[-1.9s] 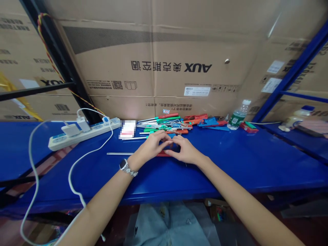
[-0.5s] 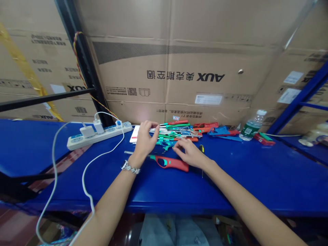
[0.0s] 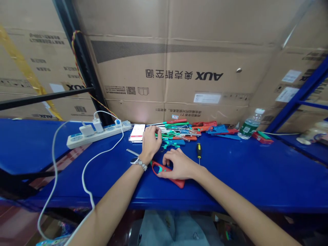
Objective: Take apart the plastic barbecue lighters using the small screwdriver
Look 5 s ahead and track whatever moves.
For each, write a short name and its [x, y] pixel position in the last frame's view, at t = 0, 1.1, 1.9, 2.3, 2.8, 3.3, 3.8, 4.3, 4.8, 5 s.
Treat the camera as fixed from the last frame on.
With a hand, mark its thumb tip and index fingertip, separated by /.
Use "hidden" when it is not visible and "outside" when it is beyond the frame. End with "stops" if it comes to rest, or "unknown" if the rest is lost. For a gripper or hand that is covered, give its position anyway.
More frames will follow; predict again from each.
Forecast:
red barbecue lighter: [163, 171] [171, 153] [177, 151] [182, 167] [182, 167] [189, 164] [186, 164] [186, 162] [175, 152] [178, 144]
left hand: [160, 130]/[160, 134] [168, 123]/[170, 134] [175, 120]/[176, 130] [166, 116]/[169, 123] [165, 116]/[169, 122] [164, 128]/[165, 129] [169, 138]/[172, 136] [172, 135]/[172, 137] [168, 125]/[169, 130] [172, 130]/[173, 130]
right hand: [159, 176]/[167, 166] [164, 146]/[167, 151] [171, 139]/[170, 142] [173, 138]/[170, 146] [173, 139]/[172, 148] [181, 135]/[180, 143] [175, 138]/[175, 146] [177, 136]/[176, 145] [169, 147]/[169, 149] [171, 147]/[169, 142]

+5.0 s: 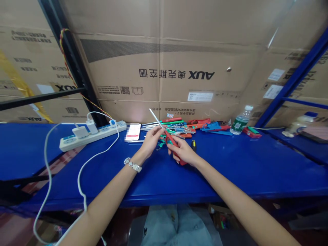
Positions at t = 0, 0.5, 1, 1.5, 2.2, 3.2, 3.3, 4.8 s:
red barbecue lighter: [172, 141] [171, 139] [171, 136] [169, 124] [166, 122] [160, 129] [161, 129] [190, 121]
left hand: [166, 128]/[167, 128] [172, 137]/[173, 132] [171, 133]/[170, 131] [168, 120]/[166, 123] [164, 118]/[164, 119] [162, 113]/[165, 114] [162, 112]/[164, 112] [184, 109]/[188, 108]

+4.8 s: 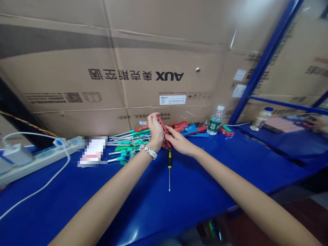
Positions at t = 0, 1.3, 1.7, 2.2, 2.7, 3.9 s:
red barbecue lighter: [164, 130] [173, 129] hidden hidden hidden hidden
blue barbecue lighter: [146, 154] [146, 154] [146, 154] [137, 155] [135, 149] [145, 170]
left hand: [156, 117]/[160, 115] [162, 131]/[165, 132] [131, 153]/[135, 153] [116, 165]/[125, 157] [116, 158]/[121, 151] [143, 176]/[144, 170]
right hand: [163, 134]/[158, 127] [178, 137]/[173, 133] [153, 154]/[149, 150] [141, 163]/[140, 154] [141, 151]/[138, 151] [167, 163]/[169, 160]

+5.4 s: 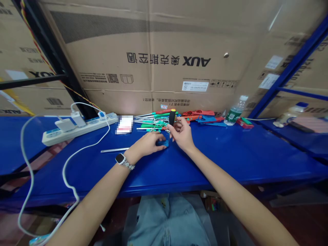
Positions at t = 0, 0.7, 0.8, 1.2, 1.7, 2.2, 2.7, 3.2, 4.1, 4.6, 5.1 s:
small black and yellow screwdriver: [172, 121] [169, 124] [169, 123] [170, 123] [168, 123] [171, 122] [169, 122] [165, 121] [170, 121] stops
left hand: [166, 147]/[165, 142] [165, 147]/[164, 144] [166, 147]/[164, 145] [165, 148]/[164, 144] [165, 136]/[164, 130] [173, 114]/[173, 114] [171, 114]/[175, 113] [172, 117]/[166, 116] [170, 114]/[174, 113] [173, 118]/[175, 120] [172, 118]/[172, 118]
right hand: [167, 126]/[172, 123] [163, 129]/[165, 128] [163, 129]/[164, 129] [163, 130]/[171, 129] [164, 132]/[164, 130] [163, 132]/[164, 129] [162, 129]/[166, 129] [160, 131]/[170, 132] [163, 129]/[164, 130] stops

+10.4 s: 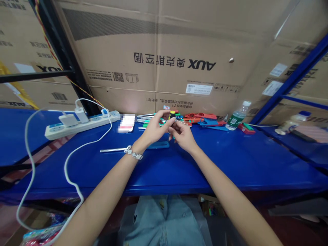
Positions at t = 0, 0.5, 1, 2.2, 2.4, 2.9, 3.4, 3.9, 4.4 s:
small black and yellow screwdriver: [172, 120] [171, 120] [172, 121] [183, 139] [181, 139] [188, 158] [188, 158] hidden hidden
left hand: [174, 120]/[172, 117] [173, 119]/[173, 118] [173, 119]/[173, 118] [169, 141]/[166, 143] [169, 141]/[166, 143] [168, 140]/[166, 143] [168, 142]/[169, 142] [166, 142]/[166, 144] [166, 139]/[164, 143]
right hand: [166, 127]/[169, 131] [167, 128]/[169, 130] [166, 128]/[167, 130] [181, 140]/[185, 146] [177, 139]/[184, 144] [174, 142]/[173, 137] [165, 150]/[169, 143] [165, 150]/[170, 144] [163, 147]/[166, 141]

